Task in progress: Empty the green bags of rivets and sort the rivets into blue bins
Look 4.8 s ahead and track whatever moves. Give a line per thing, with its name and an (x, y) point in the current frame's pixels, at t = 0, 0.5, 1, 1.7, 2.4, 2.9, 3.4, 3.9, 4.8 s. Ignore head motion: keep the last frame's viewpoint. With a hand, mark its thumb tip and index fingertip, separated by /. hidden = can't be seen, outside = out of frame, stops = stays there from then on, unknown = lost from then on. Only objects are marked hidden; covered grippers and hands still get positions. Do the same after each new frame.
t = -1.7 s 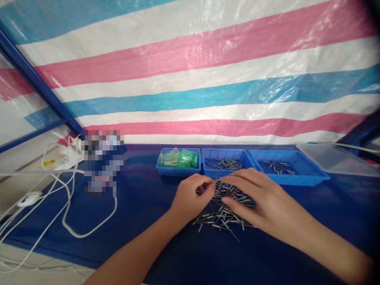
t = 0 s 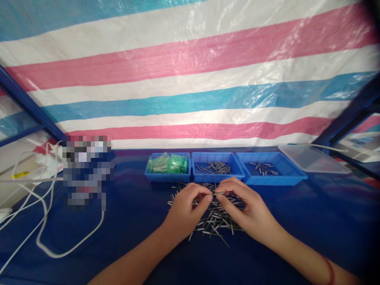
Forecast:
metal rivet: hidden hidden hidden (215, 194) (217, 194) (244, 159) hidden hidden hidden
left hand: (210, 197)/(212, 198) (202, 211)/(205, 211) (205, 203)/(205, 206) (212, 199)/(215, 201) (214, 200)/(214, 200) (206, 202)/(206, 193) (203, 200)/(204, 201) (210, 197)/(213, 196) (209, 195)/(211, 193)
right hand: (220, 197)/(217, 195) (259, 160)/(261, 160) (225, 192)/(223, 193) (221, 195)/(218, 197) (223, 195)/(220, 196) (250, 167)/(249, 167) (236, 177)/(234, 174) (215, 205)/(210, 208) (217, 200)/(216, 201)

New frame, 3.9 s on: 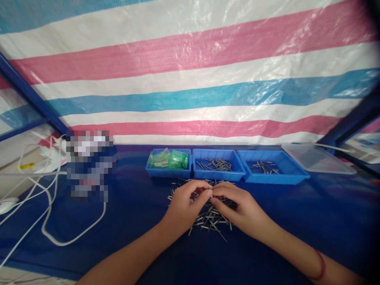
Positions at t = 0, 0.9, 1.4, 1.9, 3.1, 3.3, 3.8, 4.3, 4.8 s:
pile of metal rivets: (210, 212) (210, 212) (210, 212) (210, 212) (214, 196) (211, 196) (211, 198) (211, 202) (211, 202)
metal rivet: (212, 191) (213, 192) (225, 184) hidden hidden hidden hidden hidden hidden
metal rivet: hidden hidden hidden hidden hidden hidden hidden (222, 187) (212, 192)
left hand: (210, 193)/(213, 192) (208, 191)/(211, 189) (208, 192)/(212, 189) (188, 193)/(189, 191) (218, 217)/(216, 195) (214, 213)/(214, 193) (213, 212)/(212, 193) (216, 211)/(214, 192) (206, 193)/(208, 193)
right hand: (214, 200)/(209, 203) (217, 196)/(216, 196) (228, 185)/(227, 186) unknown

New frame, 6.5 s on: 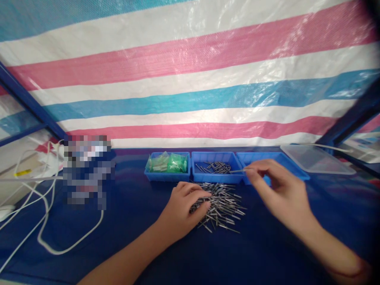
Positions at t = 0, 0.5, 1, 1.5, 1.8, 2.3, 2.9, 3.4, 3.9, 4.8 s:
metal rivet: (238, 171) (255, 164) hidden hidden hidden hidden hidden hidden hidden hidden
metal rivet: hidden hidden (208, 201) (212, 199) (213, 200) (213, 199) (239, 164) hidden hidden hidden
left hand: (208, 204)/(212, 196) (206, 208)/(205, 201) (207, 203)/(205, 203) (210, 206)/(209, 204) (212, 206)/(214, 209) (211, 206)/(211, 208) (207, 206)/(208, 195) (205, 204)/(207, 204) (205, 200)/(208, 201) (205, 200)/(207, 200)
right hand: (248, 173)/(247, 175) (256, 163)/(257, 163) (215, 210)/(211, 206) (219, 199)/(217, 200) (219, 199)/(219, 202) (219, 199)/(218, 201) (246, 173)/(243, 172) (237, 180)/(237, 179) (219, 197)/(216, 198) (219, 197)/(216, 197)

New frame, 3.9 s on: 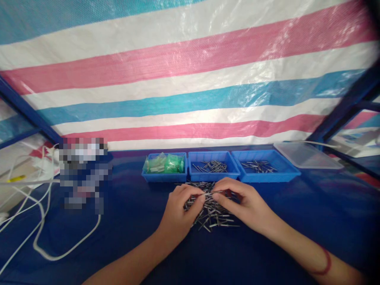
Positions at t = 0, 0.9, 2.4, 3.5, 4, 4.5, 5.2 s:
metal rivet: hidden hidden hidden (208, 198) (209, 194) (237, 164) hidden
left hand: (202, 199)/(205, 200) (202, 199)/(204, 199) (209, 216)/(208, 211) (204, 199)/(206, 201) (203, 199)/(206, 198) (210, 216)/(211, 207) (204, 202)/(205, 204)
right hand: (215, 196)/(213, 197) (215, 195)/(212, 195) (212, 209)/(211, 208) (212, 203)/(208, 209) (214, 198)/(211, 199) (244, 167)/(243, 168) (229, 185)/(225, 186)

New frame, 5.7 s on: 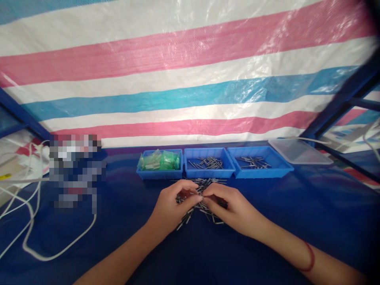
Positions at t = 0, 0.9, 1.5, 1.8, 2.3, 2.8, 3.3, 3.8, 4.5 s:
metal rivet: (201, 195) (202, 196) (228, 168) hidden hidden hidden hidden hidden hidden
metal rivet: hidden hidden hidden hidden hidden (201, 197) (202, 197) (207, 192) hidden
left hand: (200, 198)/(199, 191) (201, 198)/(198, 197) (199, 203)/(199, 193) (195, 205)/(195, 199) (195, 195)/(196, 197) (198, 197)/(199, 196) (200, 198)/(201, 197) (199, 199)/(200, 197) (188, 217)/(180, 186)
right hand: (205, 199)/(202, 204) (206, 200)/(206, 205) (236, 168)/(234, 170) (253, 153)/(254, 146) (208, 203)/(205, 199) (205, 202)/(203, 208) (206, 202)/(203, 206) (211, 195)/(206, 195) (234, 185)/(229, 174)

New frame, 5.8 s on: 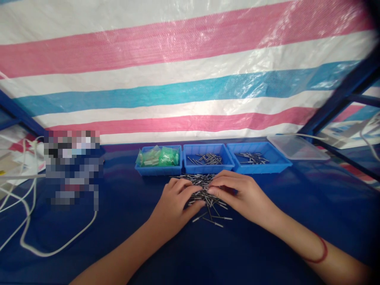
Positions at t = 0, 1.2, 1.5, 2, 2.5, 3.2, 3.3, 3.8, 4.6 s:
metal rivet: hidden (200, 192) (220, 163) hidden hidden hidden hidden hidden hidden
metal rivet: hidden (206, 222) (206, 222) (205, 228) (202, 197) (201, 195) (201, 195) (201, 194) hidden
left hand: (203, 203)/(203, 191) (199, 195)/(197, 196) (200, 200)/(201, 189) (201, 224)/(199, 222) (200, 201)/(200, 182) (197, 195)/(198, 198) (197, 195)/(198, 198) (197, 195)/(199, 196) (197, 205)/(196, 196)
right hand: (211, 190)/(208, 192) (207, 194)/(203, 195) (228, 169)/(223, 170) (228, 172)/(226, 173) (202, 204)/(203, 211) (205, 200)/(205, 209) (205, 200)/(204, 209) (206, 198)/(204, 202) (251, 149)/(250, 147)

